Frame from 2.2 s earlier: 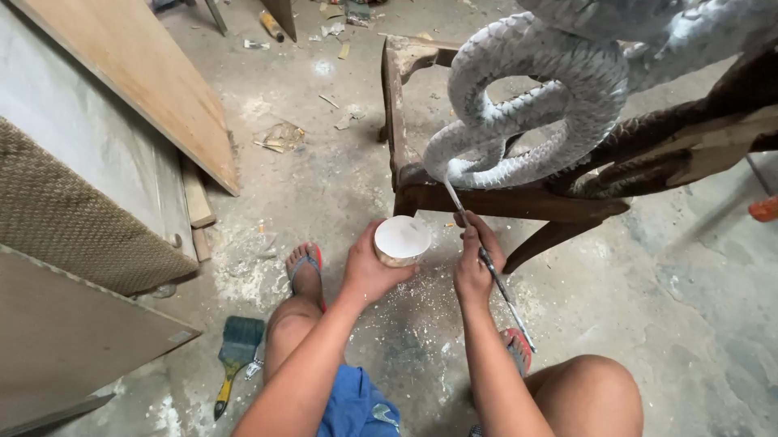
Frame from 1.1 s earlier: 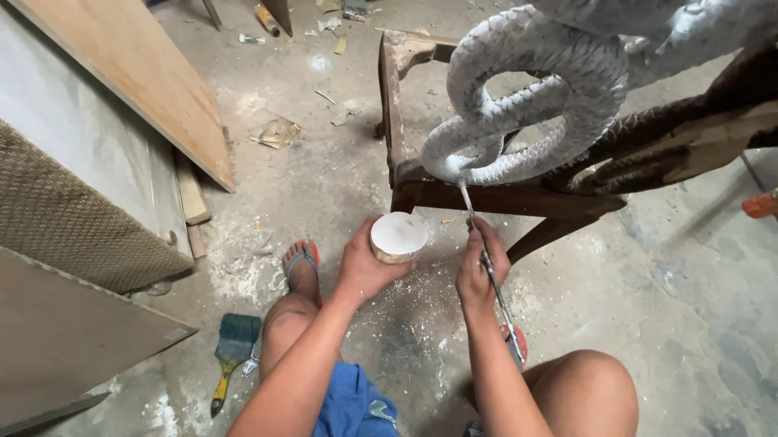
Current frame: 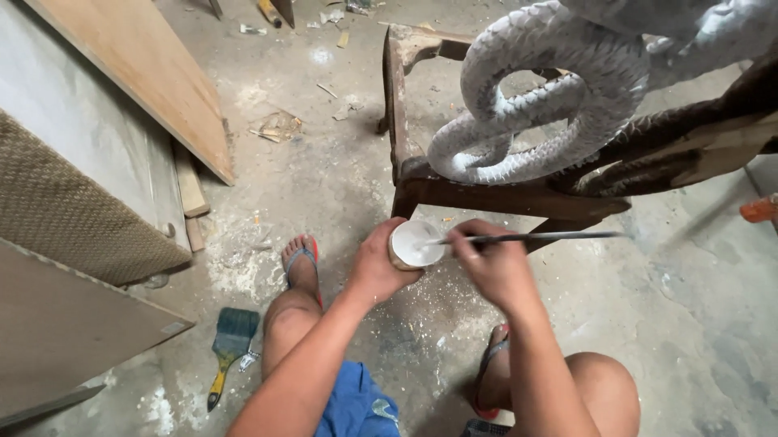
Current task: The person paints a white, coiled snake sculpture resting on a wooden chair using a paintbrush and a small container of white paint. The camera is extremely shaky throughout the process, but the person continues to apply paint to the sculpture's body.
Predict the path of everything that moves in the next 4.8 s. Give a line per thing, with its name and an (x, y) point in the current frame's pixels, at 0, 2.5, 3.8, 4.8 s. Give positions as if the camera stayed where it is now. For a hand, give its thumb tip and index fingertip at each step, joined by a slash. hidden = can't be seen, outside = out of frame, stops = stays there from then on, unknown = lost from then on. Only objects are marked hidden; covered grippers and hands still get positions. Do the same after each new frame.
small cup of white paint: (416, 245) (398, 226) (390, 228) (381, 236)
long thin paintbrush: (523, 238) (560, 251) (509, 280) (528, 295)
left hand: (420, 273)/(406, 224) (446, 252)/(409, 210) (411, 251)/(380, 213) (407, 259)/(371, 219)
right hand: (446, 236)/(446, 240) (592, 249)/(584, 232) (491, 236)/(492, 204) (508, 240)/(508, 209)

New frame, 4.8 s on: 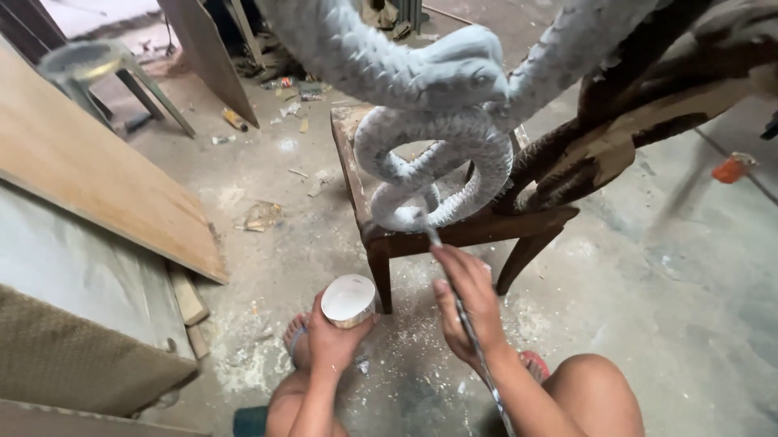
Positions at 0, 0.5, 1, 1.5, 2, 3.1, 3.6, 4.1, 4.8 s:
long thin paintbrush: (468, 328) (471, 326) (433, 319) (424, 321) (485, 328) (450, 329) (426, 311) (424, 325) (373, 297)
right hand: (437, 282)/(432, 253) (441, 284)/(435, 253) (411, 293)/(408, 262) (400, 296)/(397, 266) (430, 309)/(426, 300) (425, 300)/(413, 272) (407, 289)/(401, 261) (396, 282)/(390, 254) (350, 266)/(360, 242)

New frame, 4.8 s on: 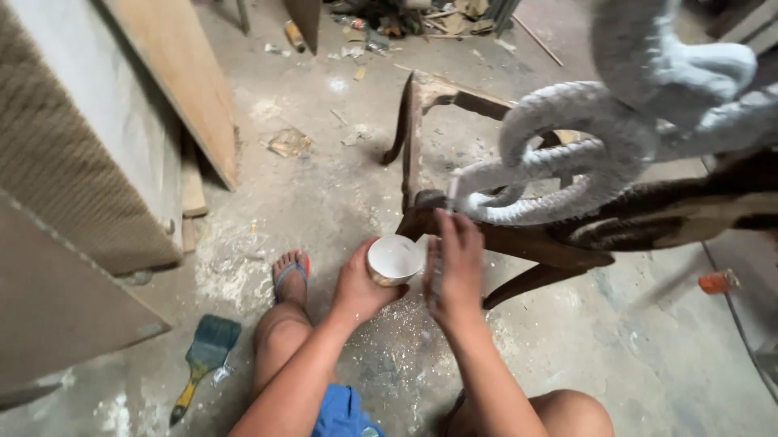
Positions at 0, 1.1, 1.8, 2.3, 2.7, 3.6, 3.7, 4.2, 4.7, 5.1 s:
small cup of white paint: (395, 260) (394, 265) (429, 286) (443, 293) (429, 284) (414, 275) (412, 275) (414, 277) stops
long thin paintbrush: (440, 261) (457, 287) (584, 304) (570, 288) (576, 278) (520, 301) (509, 305) (516, 298) (512, 298) (538, 292)
left hand: (407, 289)/(386, 242) (407, 293)/(387, 245) (439, 311)/(426, 265) (445, 322)/(438, 271) (437, 313)/(423, 261) (428, 305)/(403, 254) (427, 305)/(403, 254) (426, 307)/(405, 256) stops
right hand: (434, 223)/(445, 205) (454, 255)/(454, 230) (508, 277)/(503, 287) (502, 281)/(500, 290) (522, 269)/(517, 282) (508, 268)/(504, 252) (499, 270)/(494, 254) (498, 266)/(491, 248) (498, 264)/(492, 245) (517, 251)/(509, 235)

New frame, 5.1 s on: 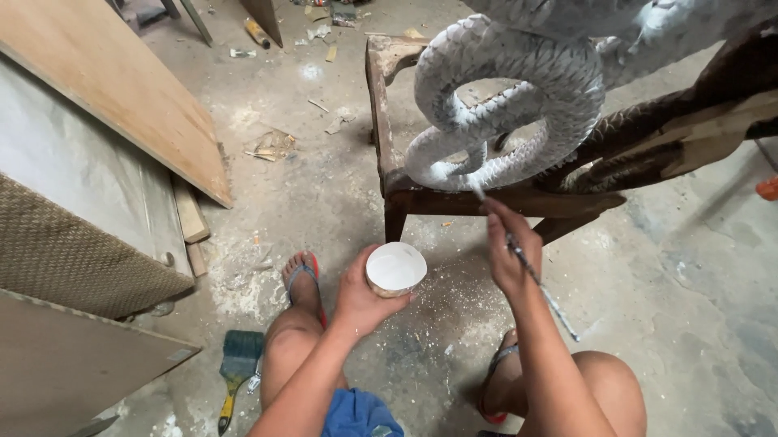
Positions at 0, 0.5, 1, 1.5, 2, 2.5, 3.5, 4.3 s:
small cup of white paint: (395, 269) (394, 268) (391, 269) (393, 268) (390, 266) (388, 266) (379, 258) (341, 250)
long thin paintbrush: (523, 259) (501, 274) (469, 276) (459, 280) (458, 276) (452, 276) (439, 280) (390, 272)
left hand: (412, 298)/(384, 248) (410, 298)/(381, 248) (409, 298)/(380, 247) (408, 300)/(379, 248) (406, 297)/(376, 246) (406, 297)/(377, 247) (395, 289)/(366, 240) (362, 277)/(333, 239)
right hand: (491, 218)/(481, 201) (482, 245)/(477, 227) (457, 253)/(450, 237) (445, 253)/(440, 239) (443, 252)/(438, 239) (439, 252)/(431, 238) (422, 245)/(414, 230) (377, 241)/(387, 226)

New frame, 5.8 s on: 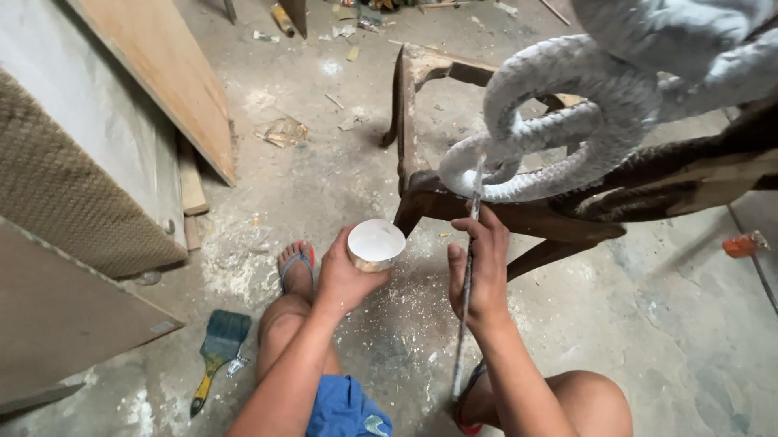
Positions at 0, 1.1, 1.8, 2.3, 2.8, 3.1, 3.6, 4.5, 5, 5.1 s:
small cup of white paint: (376, 244) (410, 268) (432, 272) (416, 267) (408, 259) (407, 261) (405, 260) (401, 263) (407, 265) (407, 266)
long thin paintbrush: (468, 274) (598, 272) (557, 250) (571, 249) (616, 263) (610, 249) (632, 229) (634, 226) (636, 224) (628, 222)
left hand: (393, 274)/(367, 230) (421, 297)/(399, 247) (437, 303)/(424, 251) (427, 295)/(408, 245) (421, 290)/(397, 239) (423, 291)/(400, 241) (422, 291)/(401, 241) (417, 291)/(391, 245) (421, 293)/(398, 246) (420, 295)/(399, 247)
right hand: (455, 247)/(457, 225) (498, 254)/(497, 254) (489, 256)/(487, 261) (519, 242)/(511, 254) (594, 228)/(575, 215) (583, 211)/(567, 200) (600, 190)/(580, 183) (596, 188)/(582, 186) (594, 187)/(577, 183) (593, 187)/(576, 181)

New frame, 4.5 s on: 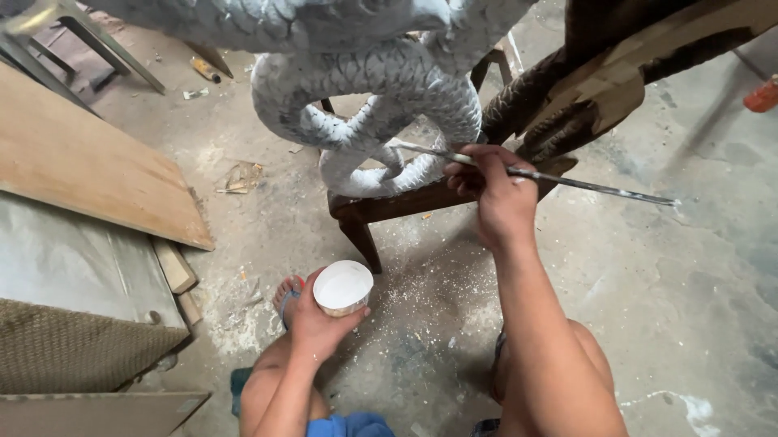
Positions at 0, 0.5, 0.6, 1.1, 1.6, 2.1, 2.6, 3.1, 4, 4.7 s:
small cup of white paint: (343, 288) (347, 288) (348, 290) (345, 290) (340, 291) (341, 293) (362, 296) (365, 298) (348, 293) (349, 293)
long thin paintbrush: (535, 176) (532, 175) (524, 176) (532, 195) (524, 190) (511, 188) (489, 234) (428, 253) (509, 200) (498, 201)
left hand: (366, 311)/(329, 272) (370, 312)/(334, 272) (370, 314)/(335, 272) (367, 314)/(333, 274) (364, 316)/(328, 274) (364, 317)/(328, 275) (379, 321)/(349, 273) (379, 325)/(353, 276) (374, 319)/(338, 274) (374, 319)/(338, 279)
right hand: (480, 149)/(465, 153) (473, 152)/(455, 154) (472, 152)/(452, 153) (470, 166)/(454, 167) (487, 168)/(470, 167) (481, 166)/(464, 169) (413, 261)/(411, 262) (382, 279)/(385, 283) (485, 180)/(480, 181) (470, 187)/(460, 185)

